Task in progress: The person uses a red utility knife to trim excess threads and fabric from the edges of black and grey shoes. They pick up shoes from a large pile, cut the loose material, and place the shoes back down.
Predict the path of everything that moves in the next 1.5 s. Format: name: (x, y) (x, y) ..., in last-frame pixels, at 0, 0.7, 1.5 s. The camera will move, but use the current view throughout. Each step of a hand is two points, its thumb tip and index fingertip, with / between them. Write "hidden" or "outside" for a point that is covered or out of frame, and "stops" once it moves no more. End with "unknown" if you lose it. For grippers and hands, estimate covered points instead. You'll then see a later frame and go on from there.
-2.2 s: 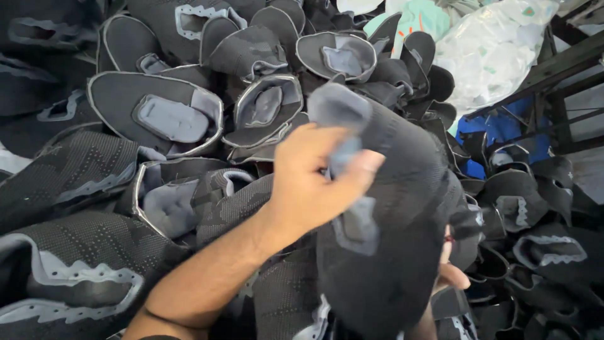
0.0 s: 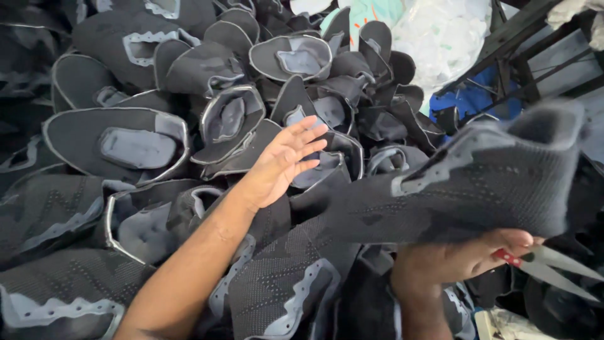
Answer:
red-handled snips: (533, 263) (384, 119) (319, 137)
black and grey shoe upper: (297, 106) (253, 119) (248, 123)
left hand: (290, 150)/(310, 122) (264, 129)/(265, 118) (287, 139)/(280, 122)
right hand: (406, 195)/(469, 194) (365, 114)/(356, 127) (304, 144)/(318, 138)

